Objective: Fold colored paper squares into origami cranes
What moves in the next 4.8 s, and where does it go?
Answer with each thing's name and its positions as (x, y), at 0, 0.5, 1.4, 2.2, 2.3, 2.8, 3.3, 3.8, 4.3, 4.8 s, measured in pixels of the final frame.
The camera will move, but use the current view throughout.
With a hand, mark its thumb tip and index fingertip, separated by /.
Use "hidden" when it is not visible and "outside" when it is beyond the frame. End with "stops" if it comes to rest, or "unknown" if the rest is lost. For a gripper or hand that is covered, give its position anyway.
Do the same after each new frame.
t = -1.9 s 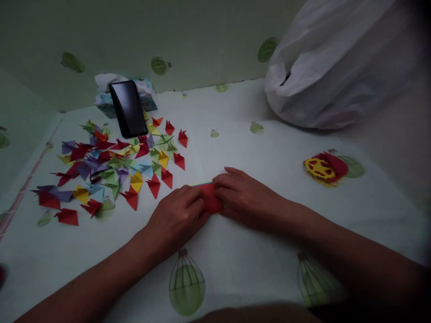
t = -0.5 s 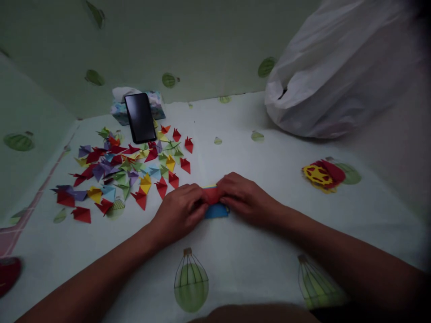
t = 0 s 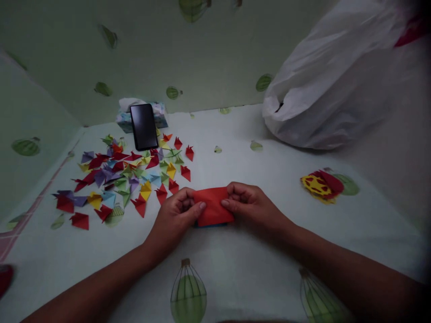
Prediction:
red origami paper square: (213, 205) (215, 206) (212, 213) (201, 204) (204, 205) (211, 202) (213, 200) (216, 216) stops
left hand: (208, 203)/(202, 204) (200, 202)/(202, 203) (210, 204)/(205, 214) (198, 197)/(195, 206) (200, 198)/(196, 208) (207, 203)/(202, 195) (214, 209)/(212, 213) (215, 210)/(210, 219) stops
right hand: (219, 202)/(230, 206) (225, 198)/(223, 197) (225, 201)/(213, 195) (233, 185)/(214, 187) (228, 189)/(215, 195) (221, 196)/(225, 202) (219, 201)/(223, 207) (218, 204)/(220, 220) (217, 206)/(219, 215) (213, 210)/(219, 217)

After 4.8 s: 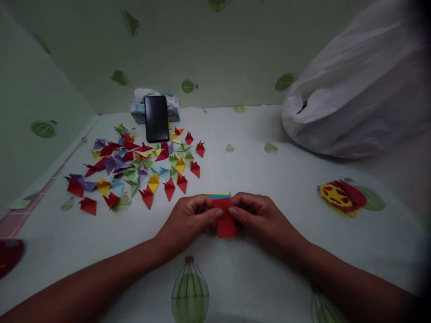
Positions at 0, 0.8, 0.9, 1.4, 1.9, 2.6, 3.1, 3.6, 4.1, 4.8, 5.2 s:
red origami paper square: (225, 218) (226, 220) (226, 220) (225, 221) (226, 218) (222, 213) (225, 217) (221, 219) (223, 223) (225, 220) (221, 229)
left hand: (226, 211)/(218, 218) (226, 211)/(218, 219) (226, 211)/(218, 219) (226, 211)/(218, 220) (224, 210)/(214, 219) (217, 199)/(209, 211) (225, 208)/(214, 216) (226, 207)/(215, 217) (226, 210)/(221, 221) (223, 212)/(223, 223) (226, 217)/(223, 222)
right hand: (225, 209)/(229, 217) (226, 207)/(230, 216) (226, 208)/(231, 216) (226, 208)/(234, 219) (229, 209)/(238, 222) (232, 207)/(238, 217) (228, 208)/(240, 222) (227, 207)/(241, 223) (228, 208)/(233, 218) (233, 211)/(233, 219) (226, 213)/(230, 220)

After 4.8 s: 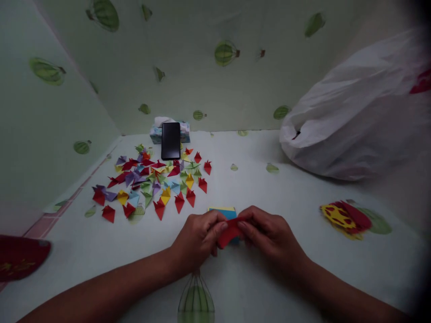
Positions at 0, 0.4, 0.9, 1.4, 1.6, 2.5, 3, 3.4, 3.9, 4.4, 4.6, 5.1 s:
red origami paper square: (230, 231) (227, 240) (226, 230) (224, 231) (222, 231) (227, 237) (226, 238) (225, 236) (225, 231) (228, 237) stops
left hand: (228, 224)/(228, 234) (231, 228)/(229, 234) (229, 223)/(222, 221) (225, 221)/(224, 219) (227, 219)/(225, 220) (229, 225)/(227, 223) (229, 226)/(227, 224) (225, 224)/(226, 225) (228, 220)/(221, 215) (232, 227)/(224, 222) (232, 226)/(225, 218) (230, 223)/(225, 235)
right hand: (237, 223)/(238, 231) (231, 224)/(234, 232) (233, 222)/(235, 219) (237, 228)/(234, 227) (238, 228)/(232, 230) (234, 229)/(235, 223) (238, 227)/(238, 227) (239, 229)/(237, 231) (240, 217)/(238, 217) (232, 222)/(239, 239) (232, 223)/(241, 238) (235, 225)/(243, 239)

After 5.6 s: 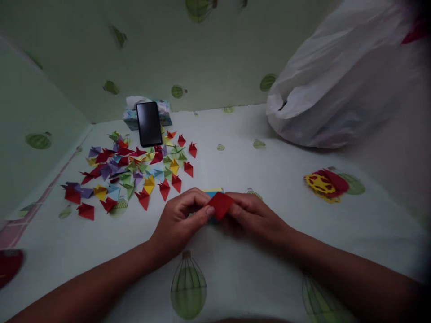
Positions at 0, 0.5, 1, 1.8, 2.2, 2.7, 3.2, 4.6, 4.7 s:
red origami paper square: (220, 205) (218, 216) (217, 215) (214, 211) (212, 209) (216, 216) (218, 221) (217, 213) (218, 210)
left hand: (216, 209)/(214, 216) (217, 209)/(217, 219) (212, 201)/(215, 216) (214, 201)/(210, 213) (212, 200)/(205, 214) (216, 205)/(210, 218) (220, 209)/(214, 221) (213, 202)/(210, 219) (215, 203)/(210, 216)
right hand: (222, 202)/(226, 221) (222, 207)/(220, 210) (229, 206)/(219, 212) (220, 203)/(222, 203) (225, 189)/(225, 204) (219, 201)/(230, 215) (217, 206)/(228, 217) (213, 212)/(220, 220) (214, 209)/(220, 217)

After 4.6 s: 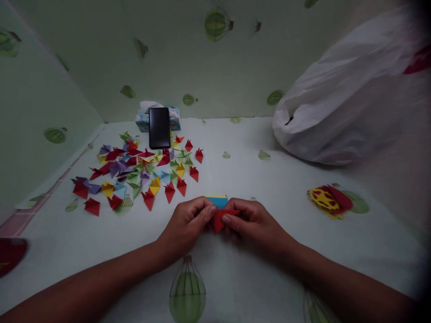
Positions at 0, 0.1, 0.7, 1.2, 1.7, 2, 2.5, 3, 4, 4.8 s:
red origami paper square: (222, 219) (223, 216) (221, 212) (223, 213) (223, 213) (224, 215) (222, 214) (224, 213) (225, 209) (225, 208)
left hand: (219, 208)/(215, 224) (221, 209)/(215, 221) (221, 205)/(215, 214) (222, 206)/(218, 215) (224, 207)/(219, 217) (223, 206)/(220, 218) (221, 207)/(217, 217) (218, 208)/(215, 209) (227, 217)/(219, 209) (222, 213)/(221, 210)
right hand: (219, 217)/(224, 226) (220, 215)/(225, 223) (222, 216)/(226, 220) (227, 218)/(229, 220) (226, 220)/(227, 223) (226, 220)/(226, 223) (224, 224)/(225, 223) (225, 224)/(225, 225) (227, 210)/(226, 223) (225, 212)/(228, 222)

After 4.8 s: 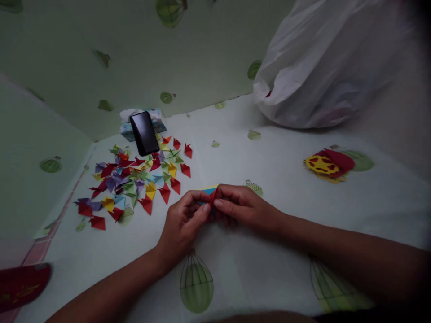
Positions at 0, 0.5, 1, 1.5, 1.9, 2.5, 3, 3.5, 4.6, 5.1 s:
red origami paper square: (213, 199) (215, 198) (216, 199) (216, 200) (217, 201) (217, 208) (219, 213) (215, 213) (221, 216) (222, 213)
left hand: (211, 204)/(211, 201) (212, 206)/(212, 201) (212, 206)/(212, 201) (212, 206)/(212, 201) (208, 208)/(212, 202) (210, 198)/(214, 204) (215, 208)/(212, 213) (215, 209)/(209, 216) (215, 218)/(215, 227) (215, 224)/(218, 228)
right hand: (211, 203)/(218, 212) (210, 209)/(218, 211) (212, 210)/(217, 212) (215, 210)/(218, 211) (221, 209)/(218, 208) (219, 206)/(220, 213) (218, 211)/(222, 220) (217, 216)/(220, 225) (227, 211)/(224, 219) (224, 206)/(227, 219)

